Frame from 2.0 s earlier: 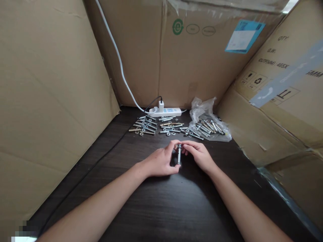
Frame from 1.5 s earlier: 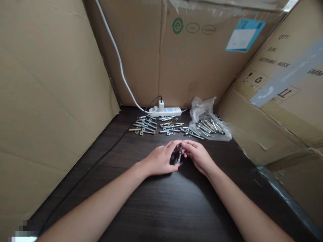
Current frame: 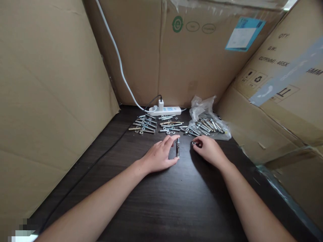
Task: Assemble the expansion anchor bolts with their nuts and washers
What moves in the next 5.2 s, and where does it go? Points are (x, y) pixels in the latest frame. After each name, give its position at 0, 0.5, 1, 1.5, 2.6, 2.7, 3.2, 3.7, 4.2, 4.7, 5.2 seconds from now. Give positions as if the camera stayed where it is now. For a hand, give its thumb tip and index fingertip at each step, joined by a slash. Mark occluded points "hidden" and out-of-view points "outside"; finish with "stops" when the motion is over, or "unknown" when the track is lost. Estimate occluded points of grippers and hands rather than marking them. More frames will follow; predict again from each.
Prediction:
silver expansion anchor bolt: (178, 148) (181, 151) (182, 150) (181, 153) (181, 156) (181, 156) (181, 155) (182, 151) (182, 150) (183, 150) (185, 149)
steel hex nut: (193, 143) (183, 140) (184, 140) (183, 142) (182, 144) (182, 144) (183, 144) (184, 143) (183, 143) (185, 143) (187, 142)
left hand: (177, 159)/(181, 138) (179, 162)/(185, 139) (179, 161)/(186, 139) (179, 162)/(188, 147) (179, 166)/(186, 153) (179, 166)/(187, 153) (178, 164)/(187, 153) (179, 164)/(183, 164) stops
right hand: (195, 145)/(193, 143) (185, 141)/(182, 139) (186, 140)/(182, 138) (186, 141)/(182, 140) (183, 144)/(180, 144) (185, 143)/(181, 144) (184, 143)/(184, 145) (184, 143)/(185, 145) (186, 143)/(185, 141) (187, 143)/(184, 142) (188, 142)/(182, 141)

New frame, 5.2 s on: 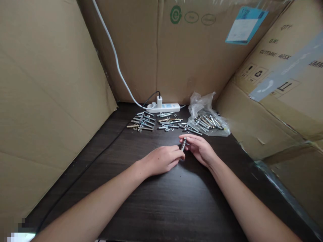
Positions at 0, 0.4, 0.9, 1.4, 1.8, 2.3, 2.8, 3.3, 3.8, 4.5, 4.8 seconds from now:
left hand: (179, 160)/(183, 162) (175, 150)/(182, 151) (173, 146)/(177, 140) (175, 142)/(171, 151) (176, 143)/(174, 145) (175, 143)/(169, 152) (174, 143)/(170, 152) (175, 144)/(173, 149) (175, 146)/(174, 144) (176, 149)/(174, 148) (176, 147)/(172, 148)
right hand: (186, 139)/(180, 138) (185, 136)/(185, 142) (188, 133)/(193, 146) (185, 135)/(191, 147) (186, 133)/(192, 148) (187, 133)/(192, 148) (188, 134)/(191, 148) (189, 133)/(192, 148) (187, 134)/(193, 149) (188, 134)/(191, 149) (187, 135)/(190, 148)

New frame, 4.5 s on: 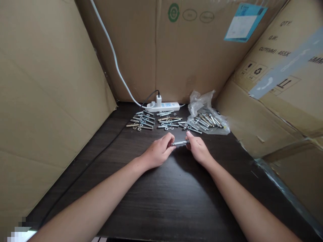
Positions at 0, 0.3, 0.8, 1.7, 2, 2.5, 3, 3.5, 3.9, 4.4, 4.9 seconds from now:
silver expansion anchor bolt: (180, 143) (179, 142) (180, 140) (180, 140) (180, 140) (179, 141) (180, 141) (180, 143) (178, 141) (176, 139) (217, 119)
steel hex nut: hidden hidden hidden hidden hidden hidden hidden (185, 138) (180, 136) (177, 134) hidden
left hand: (175, 148)/(173, 146) (175, 145)/(171, 147) (174, 142)/(173, 143) (173, 141)/(171, 147) (173, 141)/(173, 144) (174, 144)/(172, 141) (174, 142)/(173, 146) (178, 151)/(174, 153) (178, 151)/(175, 153) (177, 150)/(170, 154) (174, 148)/(171, 153)
right hand: (188, 132)/(191, 147) (187, 133)/(190, 147) (188, 132)/(190, 145) (188, 132)/(190, 142) (187, 132)/(190, 143) (187, 132)/(190, 143) (186, 133)/(190, 145) (187, 135)/(189, 146) (180, 141)/(180, 143) (175, 145)/(176, 146) (211, 118)/(212, 119)

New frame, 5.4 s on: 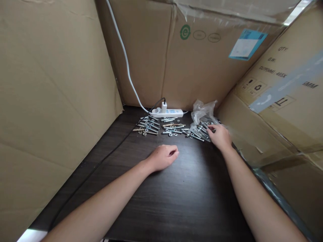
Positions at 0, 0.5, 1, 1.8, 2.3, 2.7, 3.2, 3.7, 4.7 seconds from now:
brass-colored anchor sleeve: (138, 130) (138, 130) (147, 135) (162, 144) (169, 139) (172, 141) (178, 141) (186, 149) (196, 148)
threaded steel bolt: (151, 133) (151, 133) (151, 133) (175, 146) (187, 138) (184, 140) (180, 142) (185, 149) (195, 147)
flat steel washer: hidden hidden hidden (164, 148) (173, 149) stops
thin spring washer: hidden hidden hidden (162, 151) (171, 154) stops
steel hex nut: (144, 134) (144, 134) (144, 134) (164, 153) (172, 158) stops
left hand: (178, 153)/(176, 158) (167, 143)/(168, 145) (136, 134)/(139, 129) (160, 145)/(161, 144) (167, 142)/(169, 140) (171, 144)/(172, 140) (173, 144)/(175, 143) (180, 151)/(181, 150) (167, 147)/(171, 147)
right hand: (208, 129)/(208, 128) (185, 142)/(183, 142) (155, 136)/(154, 134) (181, 146)/(179, 145) (194, 140)/(191, 138) (190, 143)/(186, 141) (186, 145)/(181, 139) (191, 139)/(184, 149) (200, 135)/(186, 143)

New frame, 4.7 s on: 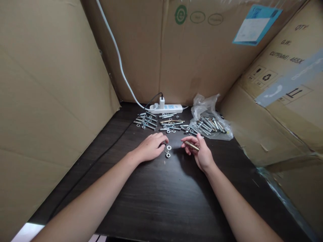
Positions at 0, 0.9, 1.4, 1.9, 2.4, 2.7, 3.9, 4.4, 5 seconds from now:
brass-colored anchor sleeve: (192, 146) (189, 150) (187, 151) (186, 151) (185, 151) (185, 151) (185, 155) stops
threaded steel bolt: (191, 145) (187, 149) (185, 150) (185, 150) (184, 150) (183, 150) (184, 153) stops
flat steel washer: (169, 147) (167, 147) (165, 151) (164, 150) (159, 149) (155, 149) (171, 149) (175, 147) (177, 149)
left hand: (164, 145)/(168, 145) (166, 148)/(167, 147) (163, 153)/(164, 150) (161, 151)/(165, 150) (161, 152)/(162, 151) (153, 151)/(158, 150) (172, 148)/(171, 152) (174, 149)/(173, 154) (177, 151)/(177, 156)
right hand: (197, 133)/(183, 141) (190, 138)/(178, 146) (186, 141)/(177, 147) (185, 142)/(176, 148) (184, 143)/(177, 149) (183, 143)/(176, 149) (185, 142)/(175, 151) (187, 141)/(177, 146) (187, 141)/(178, 149)

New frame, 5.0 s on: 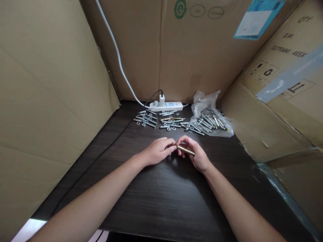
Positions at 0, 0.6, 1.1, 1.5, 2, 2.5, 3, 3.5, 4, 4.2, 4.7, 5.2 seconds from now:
thin spring washer: (168, 149) (168, 149) (168, 146) (167, 143) (174, 144) (175, 145) (177, 145) (178, 146) (176, 148) (176, 147) (178, 147) (179, 146)
steel hex nut: (170, 154) (170, 154) (170, 154) (170, 154) (170, 154) (170, 153) (170, 153) (170, 152) (172, 146) (173, 145) (175, 143) (176, 144)
left hand: (177, 148)/(177, 153) (166, 150)/(171, 149) (165, 150)/(166, 150) (167, 144)/(168, 146) (174, 145)/(176, 146) (177, 145)/(177, 146) (177, 148)/(178, 146) (169, 155)/(170, 153) (170, 150)/(176, 147) (171, 149)/(177, 147) (173, 148)/(178, 145) (175, 143)/(176, 141)

